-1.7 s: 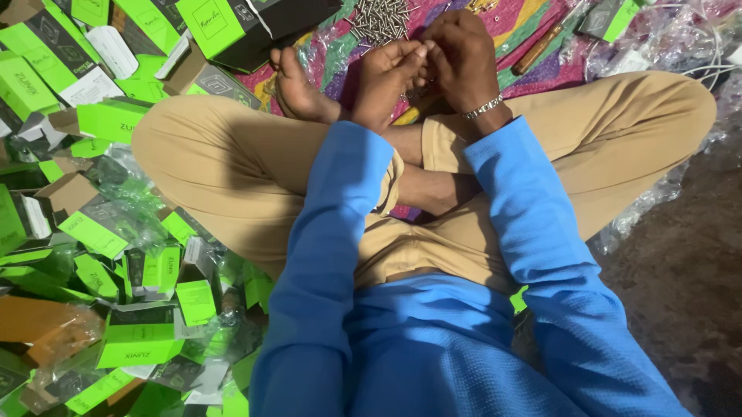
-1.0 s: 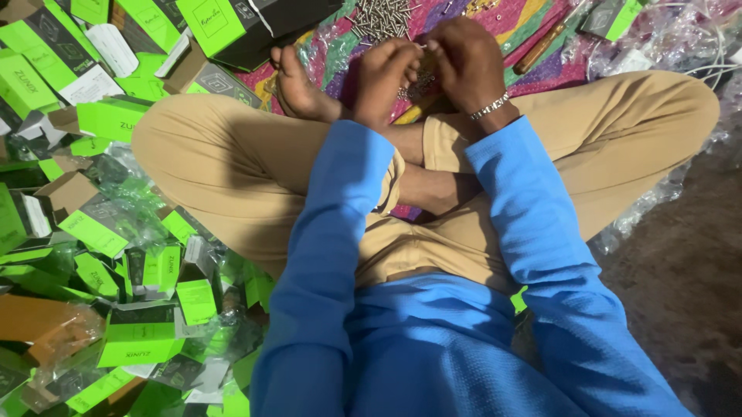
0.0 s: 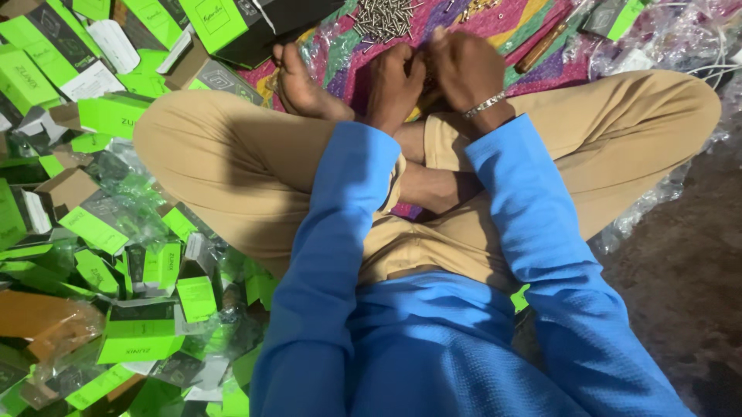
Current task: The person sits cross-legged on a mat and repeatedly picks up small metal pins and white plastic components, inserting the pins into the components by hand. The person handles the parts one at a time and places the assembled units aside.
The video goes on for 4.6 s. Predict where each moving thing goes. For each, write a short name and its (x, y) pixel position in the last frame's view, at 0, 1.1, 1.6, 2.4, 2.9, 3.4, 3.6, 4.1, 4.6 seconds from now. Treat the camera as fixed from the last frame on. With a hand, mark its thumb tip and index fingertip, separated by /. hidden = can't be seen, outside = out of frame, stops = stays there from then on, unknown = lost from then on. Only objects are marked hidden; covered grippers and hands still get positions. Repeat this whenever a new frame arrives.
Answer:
small metal pin: hidden hidden (410, 48) (419, 52) (425, 53) (432, 49) (443, 41) hidden hidden
left hand: (421, 55)/(412, 63) (392, 29)/(403, 49) (409, 52)/(402, 6) (412, 54)/(410, 55) (418, 55)/(414, 61) (413, 52)/(410, 55) (410, 52)/(408, 53) (376, 11)/(396, 34) (419, 25)/(437, 30)
right hand: (434, 31)/(445, 58) (451, 14)/(448, 46) (415, 62)/(414, 44) (431, 61)/(418, 35) (439, 50)/(436, 43) (440, 52)/(438, 40) (450, 40)/(450, 26) outside (468, 24)/(471, 17)

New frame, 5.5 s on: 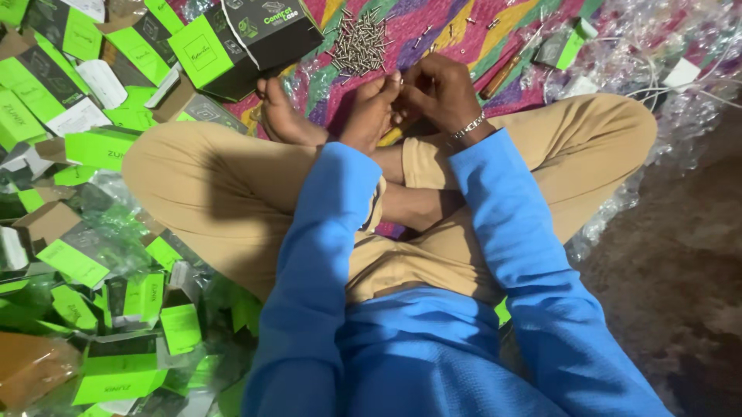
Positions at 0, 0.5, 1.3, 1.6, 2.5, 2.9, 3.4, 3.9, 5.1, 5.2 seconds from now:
small metal pin: hidden hidden hidden hidden hidden hidden (457, 42) (392, 87) (384, 92) (385, 93)
left hand: (399, 72)/(409, 82) (388, 83)/(385, 92) (386, 85)/(382, 88) (384, 85)/(379, 86) (373, 68)/(374, 90) (345, 55)/(363, 51) (367, 65)/(366, 41) (395, 92)/(385, 38) (374, 62)/(389, 48) (378, 70)/(387, 55)
right hand: (404, 89)/(412, 82) (401, 90)/(401, 84) (402, 90)/(404, 85) (402, 89)/(399, 82) (400, 95)/(395, 84) (460, 49)/(464, 42) (458, 38)/(462, 31) (398, 98)/(392, 80) (389, 98)/(391, 85) (387, 101)/(388, 87)

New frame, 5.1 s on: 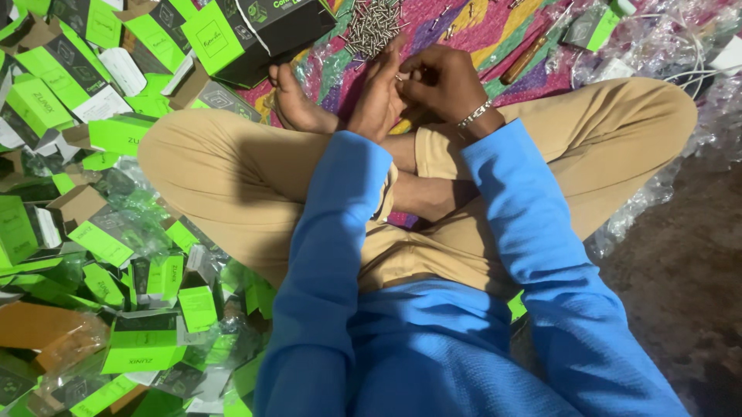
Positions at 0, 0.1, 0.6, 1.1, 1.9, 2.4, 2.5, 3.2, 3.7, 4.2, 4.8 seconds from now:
small metal pin: (402, 76) (403, 78) hidden hidden hidden hidden hidden hidden hidden (408, 75) (411, 47)
left hand: (392, 45)/(408, 30) (396, 54)/(407, 38) (405, 57)/(418, 67) (395, 41)/(409, 49) (384, 57)/(380, 57) (389, 61)/(386, 61) (388, 61)/(385, 60) (396, 62)/(395, 60) (402, 70)/(401, 68) (407, 69)/(404, 68) (399, 57)/(396, 55)
right hand: (407, 82)/(409, 69) (405, 86)/(406, 72) (412, 78)/(421, 74) (402, 57)/(407, 58) (391, 65)/(388, 56) (395, 61)/(392, 54) (396, 60)/(398, 53) (401, 53)/(405, 52) (413, 73)/(416, 69) (416, 78)/(413, 67) (423, 46)/(410, 29)

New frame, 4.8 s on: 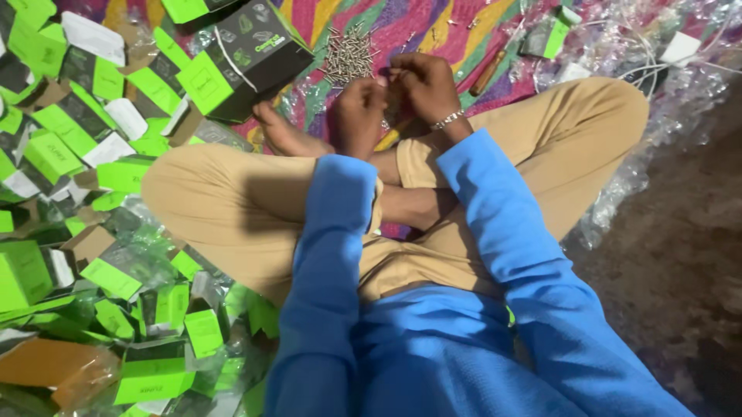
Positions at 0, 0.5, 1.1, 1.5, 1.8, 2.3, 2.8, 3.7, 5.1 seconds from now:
left hand: (381, 85)/(379, 83) (359, 75)/(368, 83) (367, 78)/(375, 81) (386, 65)/(395, 69) (385, 66)/(390, 66) (388, 79)/(384, 81) (383, 79)/(378, 85) (383, 66)/(385, 70) (376, 66)/(386, 92)
right hand: (403, 72)/(389, 59) (429, 55)/(416, 44) (444, 5)/outside (398, 81)/(397, 76) (393, 71)/(396, 66) (395, 89)/(387, 74) (386, 82)/(385, 81) (386, 70)/(387, 68) (385, 78)/(386, 76)

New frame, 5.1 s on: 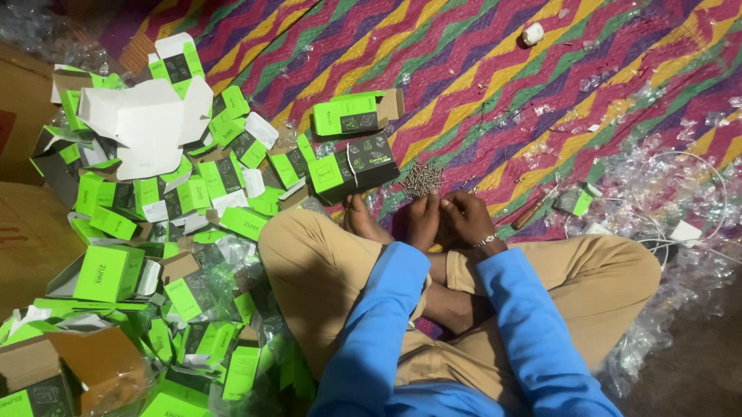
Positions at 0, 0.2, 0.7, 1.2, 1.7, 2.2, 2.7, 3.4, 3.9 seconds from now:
left hand: (436, 191)/(439, 211) (439, 186)/(442, 201) (429, 187)/(429, 205) (432, 187)/(440, 190) (440, 191)/(449, 188) (441, 190)/(449, 190) (443, 205)/(438, 207) (442, 201)/(439, 202) (433, 196)/(431, 210)

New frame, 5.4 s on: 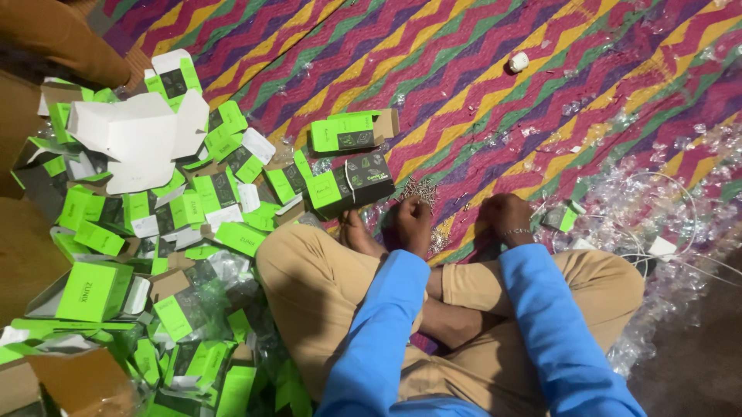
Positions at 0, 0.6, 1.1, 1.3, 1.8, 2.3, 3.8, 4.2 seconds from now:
left hand: (426, 199)/(421, 193) (441, 209)/(449, 208) (440, 208)/(446, 206) (439, 207)/(444, 205) (436, 205)/(443, 205) (435, 206)/(442, 214) (431, 221)/(426, 221) (432, 223)/(427, 225)
right hand: (480, 200)/(482, 200) (443, 221)/(443, 214) (441, 215)/(438, 202) (439, 214)/(436, 203) (437, 211)/(437, 207) (438, 216)/(441, 212) (439, 226)/(437, 223) (447, 223)/(443, 221)

